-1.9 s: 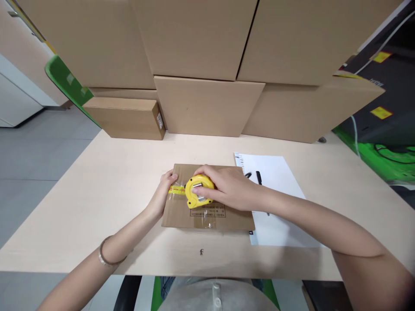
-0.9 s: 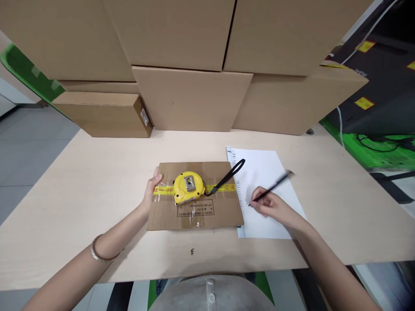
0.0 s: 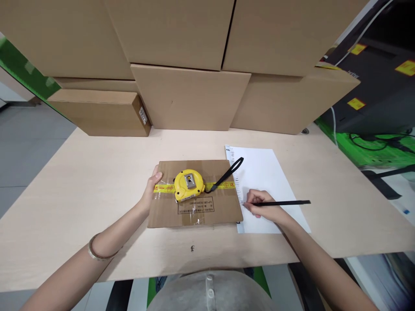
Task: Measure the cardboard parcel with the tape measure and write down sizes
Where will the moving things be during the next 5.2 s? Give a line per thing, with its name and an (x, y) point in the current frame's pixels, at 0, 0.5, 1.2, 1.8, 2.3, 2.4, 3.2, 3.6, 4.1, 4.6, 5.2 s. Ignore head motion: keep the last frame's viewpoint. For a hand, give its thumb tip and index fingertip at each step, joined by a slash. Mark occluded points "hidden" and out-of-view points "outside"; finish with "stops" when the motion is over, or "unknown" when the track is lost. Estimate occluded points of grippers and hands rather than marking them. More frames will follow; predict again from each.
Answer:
yellow tape measure: (189, 185) (189, 185) (189, 185) (189, 185) (191, 186) (189, 187) (226, 177) (256, 179) (163, 183) (229, 226) (218, 157)
black pen: (279, 203) (276, 207) (275, 204) (251, 186) (238, 191) (233, 193) stops
left hand: (163, 171)/(171, 164) (163, 171)/(169, 167) (162, 171)/(170, 166) (163, 170)/(162, 157) (159, 171)/(170, 171) (153, 169)/(169, 171) (159, 182)/(169, 171) (159, 183)/(169, 171) (147, 169)/(168, 169) (197, 248)/(202, 205) (201, 240)/(225, 224)
right hand: (242, 206)/(251, 207) (241, 208)/(251, 208) (241, 207)/(252, 207) (248, 187)/(259, 203) (193, 185)/(195, 163) (181, 201)/(184, 173) (218, 190)/(218, 178) (250, 190)/(251, 181) (162, 187)/(152, 180) (238, 224)/(220, 225) (223, 159)/(209, 160)

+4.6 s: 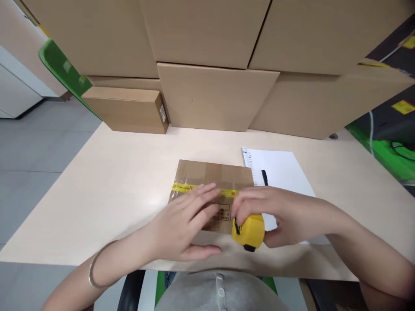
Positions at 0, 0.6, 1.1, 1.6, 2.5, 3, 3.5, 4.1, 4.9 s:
cardboard parcel with yellow tape: (213, 194) (213, 194) (213, 194) (212, 194) (227, 194) (231, 187) (230, 187) (211, 207) (213, 197)
yellow tape measure: (248, 232) (238, 158) (238, 169) (266, 178) (194, 168) (301, 175) (290, 172) (217, 174) (210, 194)
left hand: (218, 251)/(225, 207) (218, 242)/(246, 229) (221, 247)/(242, 232) (180, 170)/(189, 168) (187, 217)/(170, 164) (187, 215)/(187, 178) (186, 215)/(187, 177) (177, 180)/(183, 163) (179, 176)/(180, 169)
right hand: (261, 231)/(243, 230) (246, 161)/(231, 161) (248, 173)/(231, 171) (264, 188)/(265, 183) (193, 184)/(193, 166) (296, 187)/(291, 173) (286, 185)/(294, 168) (211, 180)/(208, 154) (266, 182)/(281, 195)

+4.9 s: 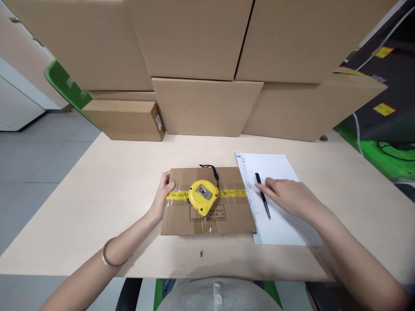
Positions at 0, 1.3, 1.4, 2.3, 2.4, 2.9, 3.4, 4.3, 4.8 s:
black pen: (263, 195) (288, 208) (287, 210) (287, 207) stops
right hand: (258, 185)/(273, 197) (252, 213)/(261, 214) stops

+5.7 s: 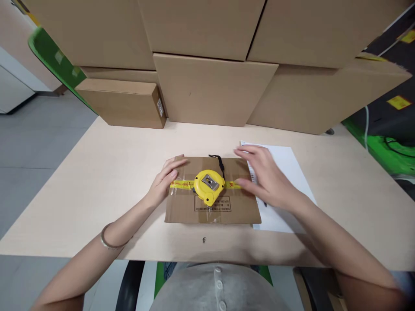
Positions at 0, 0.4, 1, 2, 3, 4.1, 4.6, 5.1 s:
yellow tape measure: (209, 187) (201, 181) (213, 178) (177, 176) (247, 209) (239, 189) (269, 177) hidden
left hand: (176, 171)/(185, 161) (161, 164)/(184, 166) (173, 178)/(185, 167) (159, 164)/(182, 164) (220, 244)/(244, 227) (225, 244)/(250, 226) (169, 171)/(170, 159) (173, 182)/(175, 156)
right hand: (235, 177)/(231, 157) (194, 197)/(198, 169) (206, 189)/(207, 174) (176, 184)/(170, 170) (258, 215)/(237, 212) (249, 191)/(231, 189) (267, 177)/(268, 180) unknown

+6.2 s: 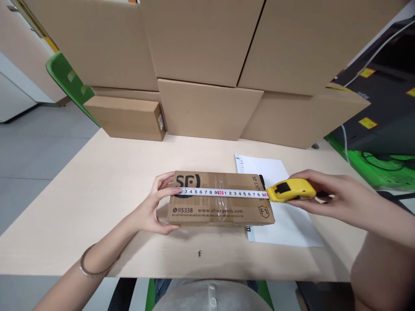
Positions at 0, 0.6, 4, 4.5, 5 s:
cardboard parcel with yellow tape: (220, 197) (223, 203) (205, 203) stops
yellow tape measure: (291, 191) (189, 180) (204, 206) stops
black pen: (262, 181) hidden (279, 203) (279, 201) (261, 188)
left hand: (178, 225)/(180, 190) (178, 227)/(160, 172) (177, 178)/(181, 172) stops
right hand: (290, 201)/(285, 189) (191, 192)/(196, 183) (249, 214)/(261, 216) (250, 214)/(262, 215) (257, 198)/(270, 210)

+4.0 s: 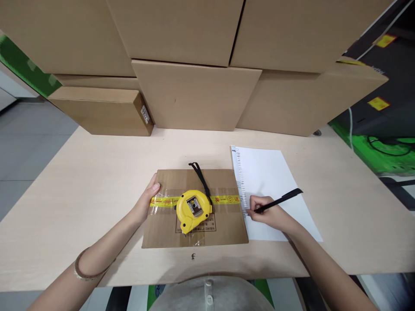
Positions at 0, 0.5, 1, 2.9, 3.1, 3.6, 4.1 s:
yellow tape measure: (194, 210) (194, 210) (194, 210) (262, 198) (197, 192) (221, 216) (227, 223)
black pen: (277, 201) (277, 200) (257, 185) (246, 186) stops
left hand: (162, 181)/(169, 172) (162, 181)/(170, 177) (159, 181)/(170, 173) (155, 199)/(169, 185) (148, 192)/(169, 186) (147, 210)/(161, 187) (202, 271)/(216, 246)
right hand: (244, 212)/(258, 214) (245, 212)/(259, 213) (253, 194)/(267, 206) (250, 208)/(258, 198) (193, 208)/(195, 193) (222, 228)/(206, 215) (233, 224)/(214, 232)

